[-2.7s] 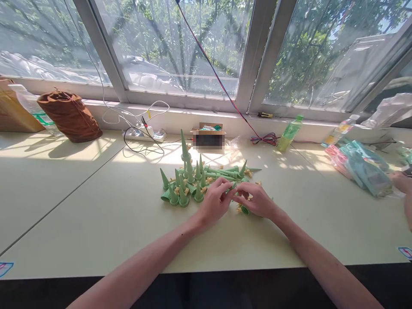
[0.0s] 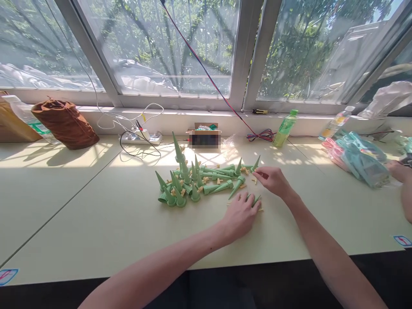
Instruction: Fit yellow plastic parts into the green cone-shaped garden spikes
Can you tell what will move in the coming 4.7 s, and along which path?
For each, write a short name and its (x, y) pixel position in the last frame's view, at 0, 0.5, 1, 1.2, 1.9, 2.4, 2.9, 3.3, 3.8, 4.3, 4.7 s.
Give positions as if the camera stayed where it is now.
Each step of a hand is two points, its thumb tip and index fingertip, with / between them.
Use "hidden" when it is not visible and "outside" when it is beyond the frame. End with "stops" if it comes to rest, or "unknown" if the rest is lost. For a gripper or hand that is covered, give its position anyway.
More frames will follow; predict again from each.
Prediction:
green cone spike: (256, 202) (236, 204) (231, 204) (229, 204) (220, 203) stops
green cone spike: (237, 185) (237, 185) (237, 185) (237, 185) (237, 185) (237, 185) (238, 185) (242, 186) (244, 184) (225, 192) (220, 189)
small yellow plastic valve: (261, 209) (241, 212) (237, 208) (235, 207) (229, 201) (229, 201) (229, 201) (229, 201) (229, 201) hidden hidden
left hand: (252, 212)/(259, 204) (238, 213)/(241, 211) (225, 204)/(229, 208) (226, 202)/(230, 207) (251, 233)/(242, 237) (245, 227)/(235, 235) (246, 230)/(236, 237) (247, 229)/(236, 235) (243, 218)/(240, 226) (229, 192)/(231, 191) (219, 186)/(222, 190)
right hand: (254, 173)/(255, 178) (254, 180)/(252, 183) (250, 179)/(248, 181) (252, 180)/(248, 180) (250, 183)/(247, 181) (245, 186)/(247, 183) (245, 184)/(250, 187) (247, 184)/(253, 187) (251, 178)/(256, 182) (238, 188)/(241, 194) (254, 187)/(253, 184)

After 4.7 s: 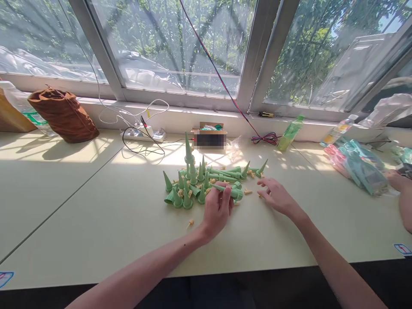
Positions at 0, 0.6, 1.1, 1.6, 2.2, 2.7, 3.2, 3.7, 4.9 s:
green cone spike: (230, 191) (228, 188) (226, 178) (224, 176) (227, 181) (232, 175) (232, 176) (232, 178) (230, 174)
small yellow plastic valve: (261, 195) (248, 179) (234, 173) (237, 174) (238, 183) stops
left hand: (229, 189)/(230, 192) (233, 186)/(230, 188) (234, 186)/(233, 184) (233, 185)/(234, 180) (235, 188)/(232, 187) (239, 189)/(239, 182) (237, 189)/(236, 181) (237, 189)/(235, 184) (234, 186)/(234, 178)
right hand: (259, 190)/(258, 187) (249, 180)/(248, 183) (238, 175)/(231, 175) (243, 178)/(237, 175) (244, 187)/(238, 185) (244, 185)/(239, 184) (242, 188)/(237, 188) (240, 188)/(236, 189) (238, 185)/(236, 182)

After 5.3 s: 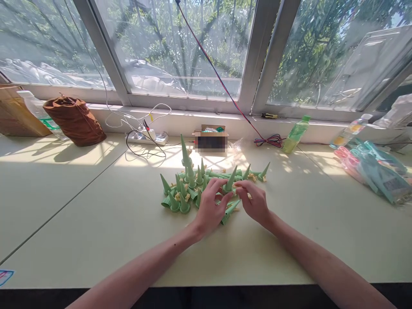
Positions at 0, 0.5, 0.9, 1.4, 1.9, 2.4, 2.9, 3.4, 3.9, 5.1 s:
green cone spike: (231, 180) (235, 189) (231, 183) (226, 181) (227, 180) (230, 182) (230, 182) (227, 179) (232, 182) (234, 189)
right hand: (239, 188)/(234, 188) (242, 185)/(237, 188) (241, 186)/(237, 183) (237, 186)/(232, 181) (237, 186)/(233, 187) (238, 187)/(238, 195) (240, 186)/(242, 198) (234, 190)/(232, 187) (239, 187)/(240, 198) (241, 186)/(246, 199)

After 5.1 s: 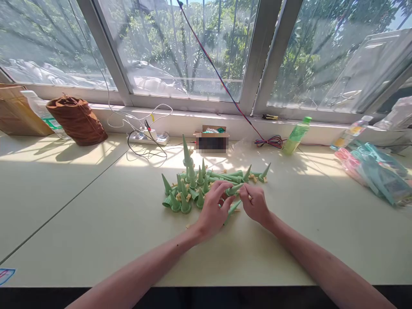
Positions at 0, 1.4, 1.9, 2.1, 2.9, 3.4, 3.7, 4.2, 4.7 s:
green cone spike: (234, 190) (235, 197) (236, 189) (237, 182) (233, 194) (234, 186) (234, 184) (236, 186) (235, 196)
small yellow plastic valve: (239, 193) (240, 188) (242, 187) (244, 185) (240, 191) (241, 189) (241, 191) (243, 188) (240, 190)
left hand: (234, 196)/(236, 191) (235, 194)/(230, 185) (235, 192)/(229, 184) (229, 187)/(231, 197) (227, 186)/(229, 212) (236, 193)/(237, 194) (238, 195)/(239, 191) (234, 192)/(233, 187) (233, 188)/(229, 205)

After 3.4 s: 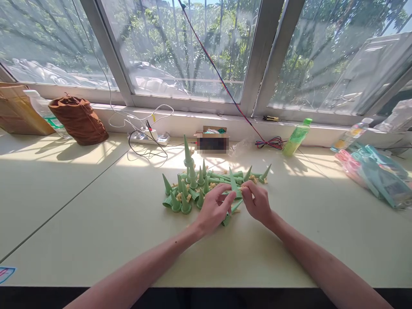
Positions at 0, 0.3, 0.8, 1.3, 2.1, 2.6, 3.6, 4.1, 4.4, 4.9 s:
green cone spike: (234, 186) (235, 185) (237, 187) (235, 197) (236, 191) (234, 194) (236, 190) (236, 184) (239, 187) (238, 187)
left hand: (236, 193)/(237, 195) (238, 196)/(239, 191) (235, 193)/(234, 188) (233, 189)/(229, 206) (239, 196)/(236, 194) (227, 186)/(232, 206) (238, 194)/(238, 202) (238, 198)/(244, 187) (236, 198)/(244, 183) (232, 193)/(234, 184)

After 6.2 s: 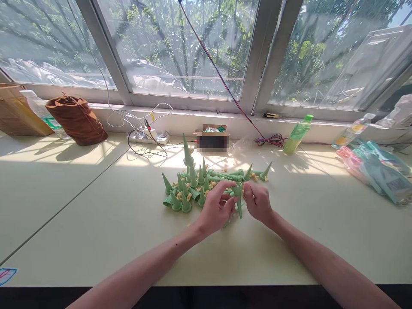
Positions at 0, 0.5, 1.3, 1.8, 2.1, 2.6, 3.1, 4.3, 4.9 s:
green cone spike: (239, 197) (243, 184) (236, 189) (239, 194) (237, 192) (236, 189) (235, 192) (235, 189) (233, 185)
small yellow plastic valve: (247, 185) (250, 184) (242, 191) hidden hidden hidden (241, 194) (239, 194) (238, 190)
left hand: (240, 196)/(237, 190) (232, 187)/(234, 200) (241, 194)/(241, 196) (234, 196)/(245, 187) (234, 197)/(246, 185) (240, 195)/(238, 203) (240, 195)/(233, 205) (243, 197)/(234, 203) (238, 189)/(237, 195)

